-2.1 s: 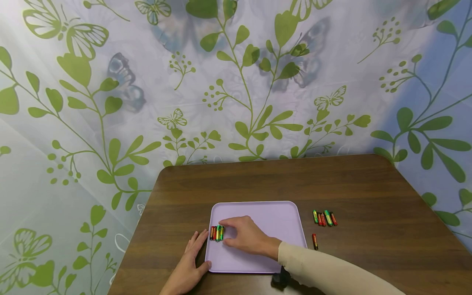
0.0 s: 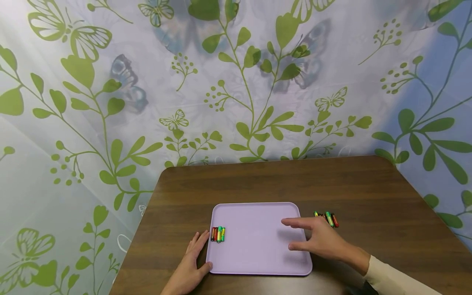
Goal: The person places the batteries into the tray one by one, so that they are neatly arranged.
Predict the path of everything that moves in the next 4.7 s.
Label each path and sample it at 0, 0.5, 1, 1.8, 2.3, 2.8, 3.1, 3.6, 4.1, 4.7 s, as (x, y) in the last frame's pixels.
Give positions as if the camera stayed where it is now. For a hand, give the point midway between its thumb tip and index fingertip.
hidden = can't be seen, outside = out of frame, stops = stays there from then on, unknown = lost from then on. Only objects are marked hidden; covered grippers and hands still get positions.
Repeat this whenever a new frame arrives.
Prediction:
red and black battery: (316, 242) (316, 242) (316, 242) (316, 242) (315, 242) (315, 237) (306, 230) (277, 225) (254, 230) (235, 232)
right hand: (289, 236) (310, 240) (320, 244) (318, 244) (318, 242) (317, 238) (309, 231) (280, 226) (256, 230) (235, 232)

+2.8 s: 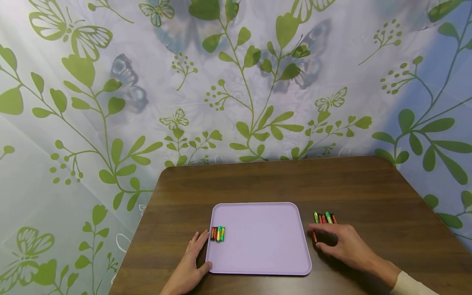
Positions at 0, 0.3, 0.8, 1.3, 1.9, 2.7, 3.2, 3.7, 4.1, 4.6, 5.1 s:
red and black battery: (314, 237) (305, 229) (277, 224) (254, 230) (234, 231) (226, 233) stops
right hand: (316, 237) (308, 231) (279, 225) (256, 229) (235, 231) (226, 233) (227, 233) (234, 234) (248, 234) (273, 225) (310, 217)

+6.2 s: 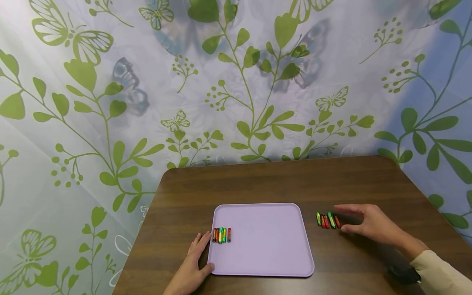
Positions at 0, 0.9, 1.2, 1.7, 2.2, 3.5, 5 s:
red and black battery: (337, 221) (337, 219) (333, 216) (310, 215) (285, 218) (242, 232) (230, 234)
right hand: (341, 220) (338, 218) (335, 216) (312, 216) (287, 219) (243, 232) (231, 233)

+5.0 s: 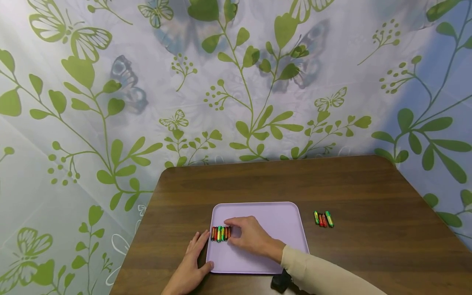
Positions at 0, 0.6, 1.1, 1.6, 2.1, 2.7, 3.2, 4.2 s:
green and yellow battery: (329, 219) (329, 219) (329, 219) (329, 219) (329, 219) (331, 222) (330, 221) (248, 221)
right hand: (230, 233) (244, 230) (265, 229) (290, 223) (321, 218) (333, 221) (331, 220) (252, 221)

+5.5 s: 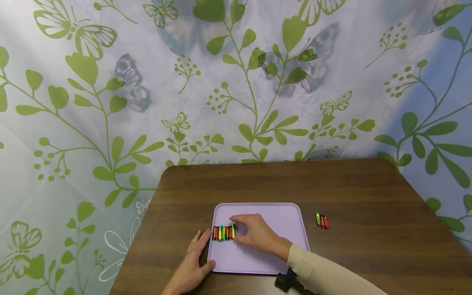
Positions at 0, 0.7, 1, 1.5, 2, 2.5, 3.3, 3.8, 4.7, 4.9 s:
red and black battery: (326, 222) (326, 222) (326, 222) (326, 222) (326, 222) (326, 224) (287, 219) (253, 229) (239, 233) (239, 232)
right hand: (236, 230) (256, 226) (273, 224) (307, 222) (332, 223) (329, 223) (290, 220) (255, 230) (240, 232) (245, 230)

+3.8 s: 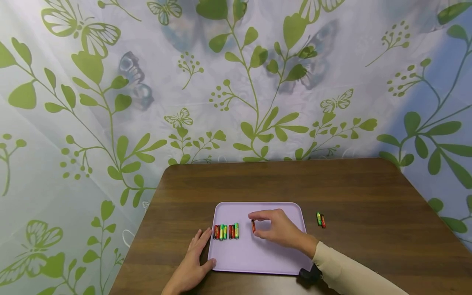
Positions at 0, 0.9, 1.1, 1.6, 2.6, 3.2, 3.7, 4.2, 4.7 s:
red and black battery: (254, 226) (239, 230) stops
red and black battery: (323, 221) (323, 221) (323, 221) (323, 221) (323, 221) (321, 213) (300, 210) (259, 225) (246, 228)
right hand: (255, 227) (240, 229) (245, 227) (270, 224) (325, 219) (322, 213) (301, 211) (262, 224) (247, 228)

